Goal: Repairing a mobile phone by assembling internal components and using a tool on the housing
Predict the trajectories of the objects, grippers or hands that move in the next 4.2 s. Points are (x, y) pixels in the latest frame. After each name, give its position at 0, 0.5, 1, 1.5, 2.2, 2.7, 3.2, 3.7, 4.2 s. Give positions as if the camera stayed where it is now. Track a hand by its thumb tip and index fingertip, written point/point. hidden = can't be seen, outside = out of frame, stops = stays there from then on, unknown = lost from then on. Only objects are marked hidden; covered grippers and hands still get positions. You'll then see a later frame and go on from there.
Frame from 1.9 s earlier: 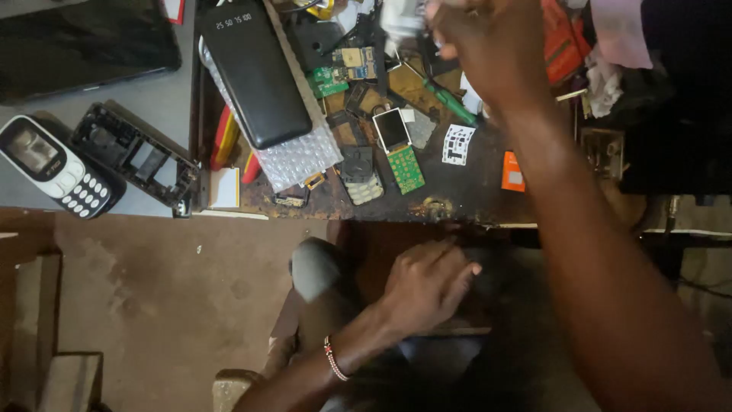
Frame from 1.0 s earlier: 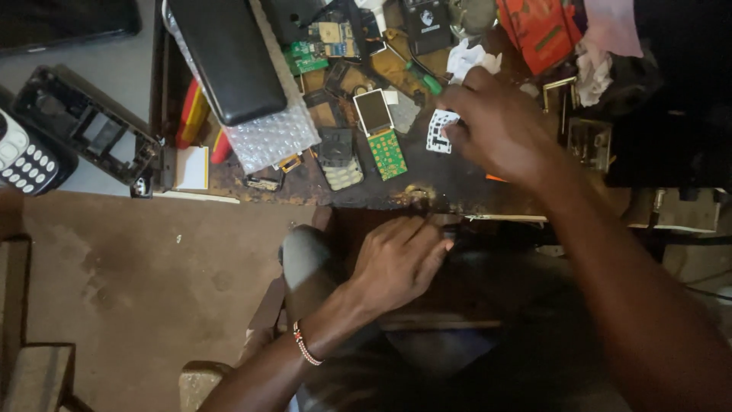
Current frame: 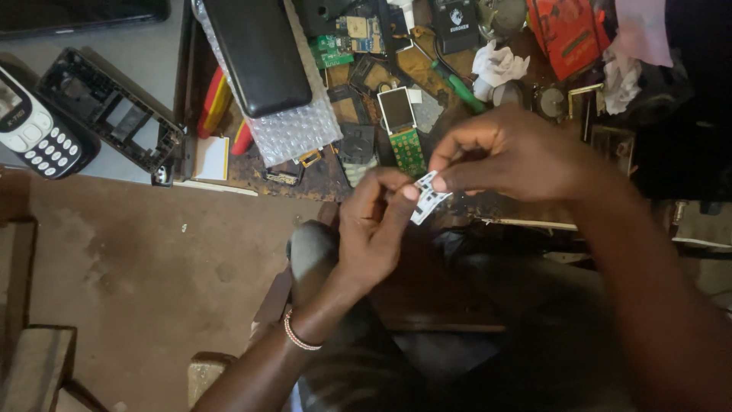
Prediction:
white keypad dome sticker sheet: (429, 197) (423, 191) (425, 181) (417, 180) (438, 140) (438, 137) (443, 135) (440, 149) (477, 123)
green phone circuit board with screen: (403, 130) (403, 130) (403, 130) (403, 130) (403, 130) (405, 129) (420, 137) (423, 166) (426, 162)
left hand: (408, 188)/(410, 192) (404, 185)/(409, 185) (417, 192)/(417, 198) (396, 180)/(400, 181) (436, 223)/(401, 178) (435, 223)/(410, 178) (450, 232)/(445, 190) (469, 255)/(469, 213) (414, 190)/(435, 143)
right hand: (438, 188)/(432, 183) (430, 162)/(420, 167) (425, 159)/(424, 166) (428, 185)/(426, 188) (446, 133)/(442, 142) (451, 125)/(445, 135) (458, 124)/(451, 135) (450, 140)/(451, 149) (486, 120)/(501, 129)

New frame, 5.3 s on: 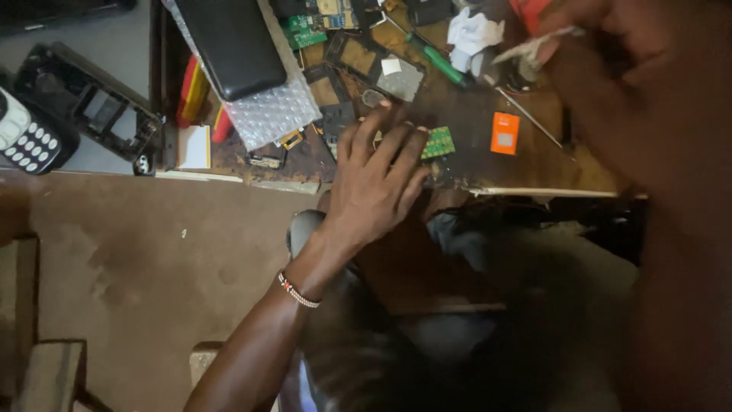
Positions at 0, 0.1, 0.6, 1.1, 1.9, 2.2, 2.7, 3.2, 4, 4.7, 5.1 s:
white keypad dome sticker sheet: (535, 46) (584, 34) (685, 212) (492, 173) (479, 164) (459, 146) (473, 150) (480, 151) (460, 159) (448, 163) (448, 158)
green phone circuit board with screen: (416, 144) (418, 143) (406, 141) (426, 157) (420, 152) (424, 144) (422, 152) (423, 155) (422, 155) (419, 153) (418, 150)
left hand: (428, 163)/(423, 131) (427, 165)/(422, 136) (399, 161)/(400, 137) (444, 204)/(434, 155) (435, 171)/(415, 136) (433, 170)/(423, 158) (430, 173)/(428, 161) (424, 173)/(421, 154) (425, 174)/(421, 156) stops
right hand: (546, 36)/(542, 36) (600, 25)/(594, 15) (699, 207)/(721, 209) (497, 176)/(497, 162) (475, 163)/(485, 149) (458, 146)/(460, 137) (484, 141)/(465, 138) (490, 146)/(483, 133) (470, 159)/(483, 141) (462, 159)/(479, 154) (464, 161)/(477, 151)

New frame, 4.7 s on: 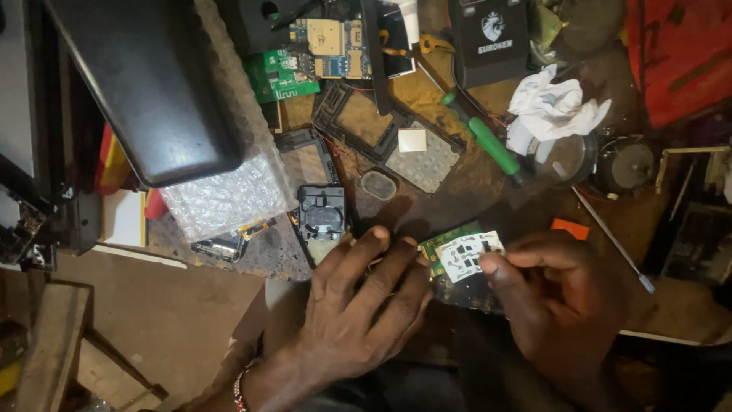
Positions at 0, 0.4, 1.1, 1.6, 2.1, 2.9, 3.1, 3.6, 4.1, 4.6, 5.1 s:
white keypad dome sticker sheet: (470, 254) (470, 257) (490, 262) (460, 261) (479, 252) (488, 246) (464, 256) (456, 253) stops
left hand: (432, 288)/(424, 268) (428, 286)/(423, 269) (427, 290)/(427, 268) (429, 287)/(420, 273) (426, 286)/(424, 271) (431, 285)/(422, 267) (426, 286)/(422, 269) (424, 288)/(435, 269) (417, 289)/(437, 260) (419, 292)/(439, 259) (413, 291)/(430, 260)
right hand: (491, 255)/(517, 256) (491, 267)/(514, 265) (514, 280)/(533, 271) (487, 275)/(496, 264) (508, 263)/(522, 251) (517, 259)/(530, 247) (493, 264)/(501, 254) (488, 265)/(494, 252) (488, 259)/(497, 250) (488, 259)/(501, 253) (484, 265)/(503, 240)

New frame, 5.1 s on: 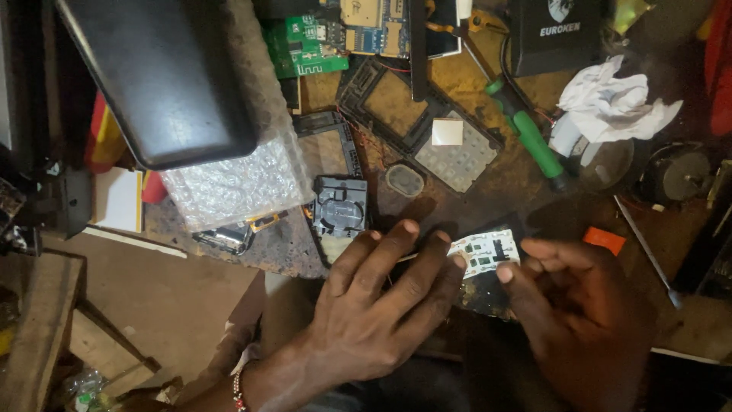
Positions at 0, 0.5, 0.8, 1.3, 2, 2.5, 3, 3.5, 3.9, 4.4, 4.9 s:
left hand: (441, 299)/(459, 264) (443, 299)/(460, 264) (438, 297)/(456, 263) (449, 298)/(460, 266) (449, 298)/(463, 265) (454, 289)/(460, 263) (453, 302)/(460, 263) (449, 295)/(460, 263) (448, 294)/(459, 262) stops
right hand: (509, 269)/(531, 244) (505, 264)/(526, 244) (502, 266)/(525, 243) (506, 271)/(523, 246) (503, 286)/(493, 276) (508, 276)/(508, 259) (515, 257)/(530, 239) (521, 246)/(512, 231) (516, 250)/(506, 226) (518, 250)/(515, 228) (519, 244)/(515, 229)

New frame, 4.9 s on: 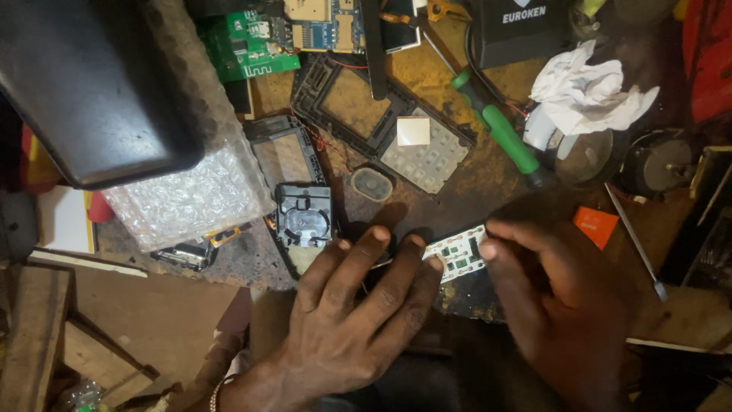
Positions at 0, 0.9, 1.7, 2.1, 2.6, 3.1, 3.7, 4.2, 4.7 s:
green phone circuit board with screen: (429, 261) (435, 260) (440, 259) (439, 257) (441, 258) (442, 257) (442, 257) (416, 251) (416, 251)
left hand: (425, 296)/(434, 269) (422, 301)/(438, 271) (428, 299)/(441, 272) (436, 307)/(452, 279) (431, 306)/(448, 278) (430, 310)/(449, 280) (431, 318)/(455, 286) (368, 318)/(373, 293) (315, 324)/(344, 305)
right hand: (497, 242)/(493, 226) (470, 242)/(497, 222) (483, 266)/(494, 222) (483, 264)/(490, 222) (501, 259)/(495, 223) (504, 258)/(496, 225) (514, 262)/(491, 215) (511, 256)/(500, 221) (515, 270)/(498, 262)

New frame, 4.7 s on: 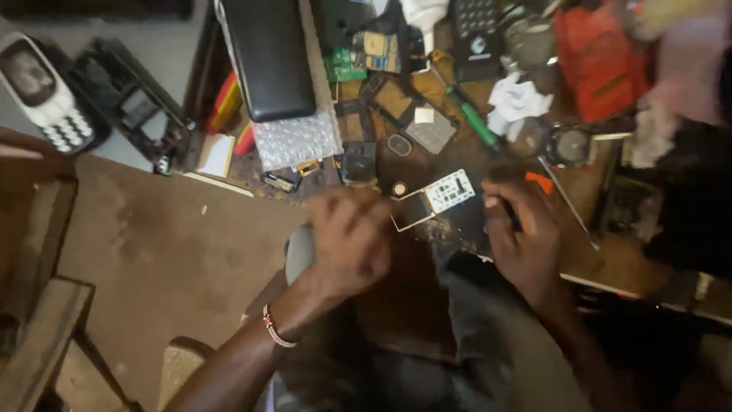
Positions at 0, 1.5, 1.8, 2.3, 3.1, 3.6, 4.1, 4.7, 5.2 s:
black plastic phone housing frame: (129, 103) (129, 103) (129, 103) (129, 103) (143, 108) (322, 190) (264, 227) (252, 229) (257, 235)
right hand: (492, 192)/(482, 188) (395, 232)/(404, 191) (396, 229)/(409, 191) (421, 191)/(425, 179) (390, 193)/(396, 180) (366, 216)/(359, 203) (326, 259)/(315, 234) (314, 261)/(321, 253) (313, 270)/(324, 261)

